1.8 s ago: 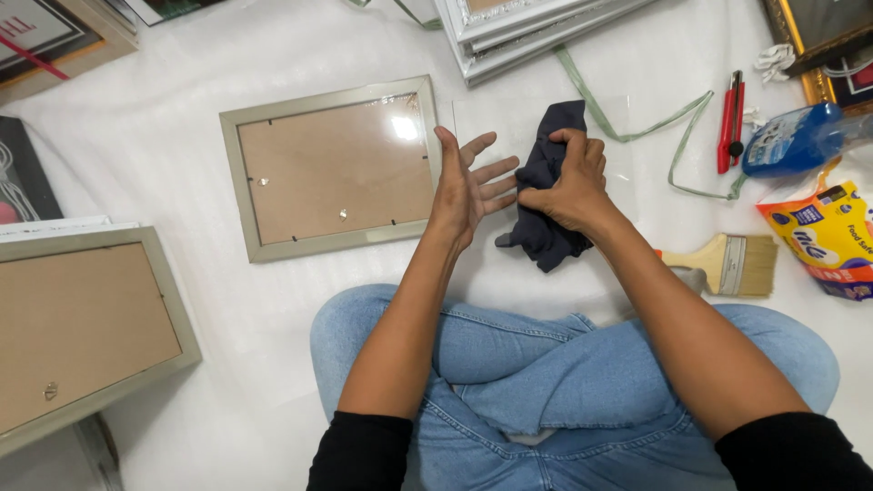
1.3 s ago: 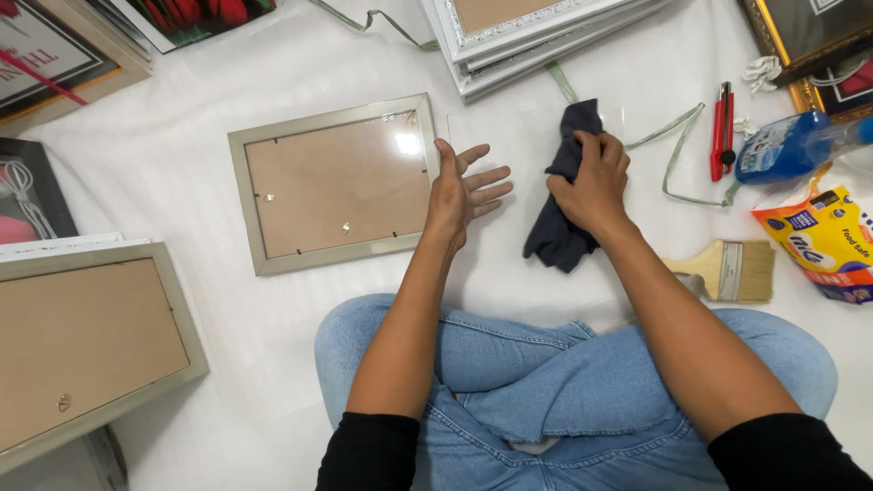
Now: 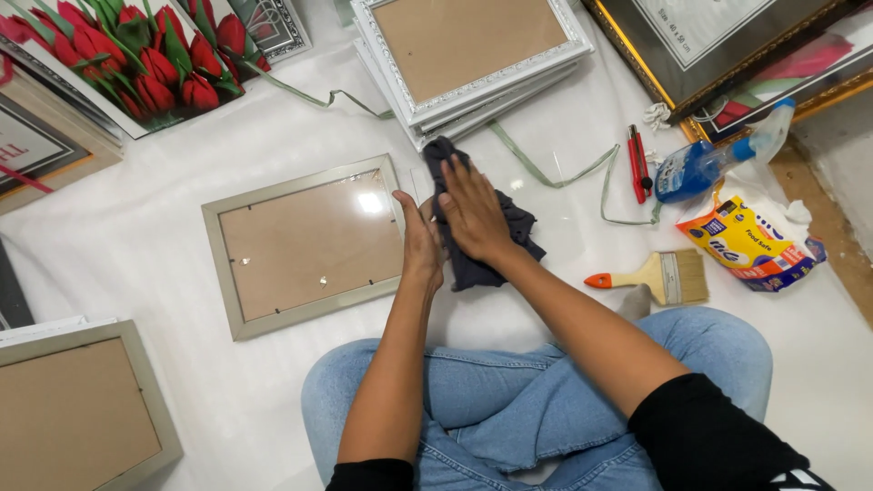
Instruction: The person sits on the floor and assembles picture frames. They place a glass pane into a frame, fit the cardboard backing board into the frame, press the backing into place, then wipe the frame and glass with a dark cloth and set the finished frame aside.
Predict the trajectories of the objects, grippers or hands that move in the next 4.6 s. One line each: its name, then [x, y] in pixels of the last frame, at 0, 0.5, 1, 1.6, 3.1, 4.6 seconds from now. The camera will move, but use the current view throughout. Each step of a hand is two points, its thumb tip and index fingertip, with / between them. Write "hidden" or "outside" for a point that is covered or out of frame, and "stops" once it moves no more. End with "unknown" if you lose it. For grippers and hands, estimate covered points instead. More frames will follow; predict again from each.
dark cloth: [476, 221] [503, 235] [550, 247] [493, 231] [526, 241] [512, 253]
right hand: [444, 198]/[443, 163] [468, 220]/[491, 189] [552, 211]/[582, 203] [474, 209]/[477, 176] [496, 248]/[502, 199] [469, 237]/[452, 236]

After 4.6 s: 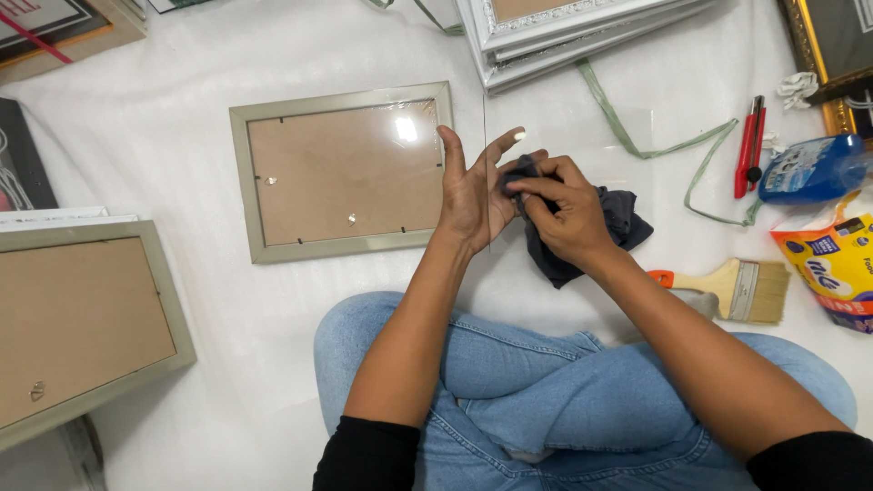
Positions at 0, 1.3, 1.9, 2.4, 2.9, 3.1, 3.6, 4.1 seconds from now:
clear glass pane: [566, 175] [564, 173] [560, 174] [572, 174] [597, 192] stops
dark cloth: [576, 222] [570, 231] [575, 220] [590, 200] [605, 213] [597, 211] [595, 208] [589, 209]
left hand: [434, 127]/[522, 129] [429, 123]/[517, 126] [454, 117]/[509, 135] [488, 123]/[514, 137] [504, 131]/[530, 147] [506, 134]/[531, 148] stops
right hand: [529, 194]/[511, 189] [502, 225]/[492, 222] [560, 180]/[548, 170] [582, 159]/[591, 128] [599, 131]/[626, 130] [611, 122]/[622, 135] [603, 135]/[621, 137] [612, 146]/[616, 136]

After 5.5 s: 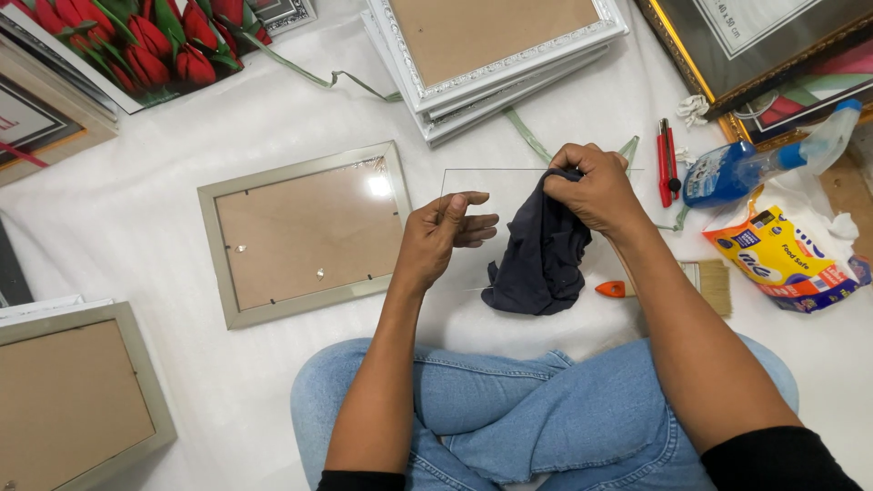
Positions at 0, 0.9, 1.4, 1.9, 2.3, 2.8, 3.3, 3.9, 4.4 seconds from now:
clear glass pane: [537, 229] [527, 229] [514, 225] [514, 236] [502, 230] [506, 232] [510, 236] [513, 228] [508, 226]
dark cloth: [540, 247] [538, 247] [553, 231] [506, 264] [528, 280] [520, 276] [492, 262] [550, 221] [538, 220]
left hand: [460, 193]/[484, 197] [449, 187]/[473, 194] [432, 183]/[457, 195] [432, 191]/[449, 199] [424, 186]/[450, 193] [424, 188]/[451, 194] [409, 182]/[450, 190] [415, 172]/[458, 186] [441, 187]/[455, 189]
right hand: [546, 186]/[553, 182] [524, 175]/[553, 151] [518, 189]/[546, 163] [460, 303]/[442, 270] [488, 270]/[509, 239] [504, 262]/[516, 229] [454, 267]/[457, 230] [511, 197]/[523, 172] [499, 196]/[511, 163]

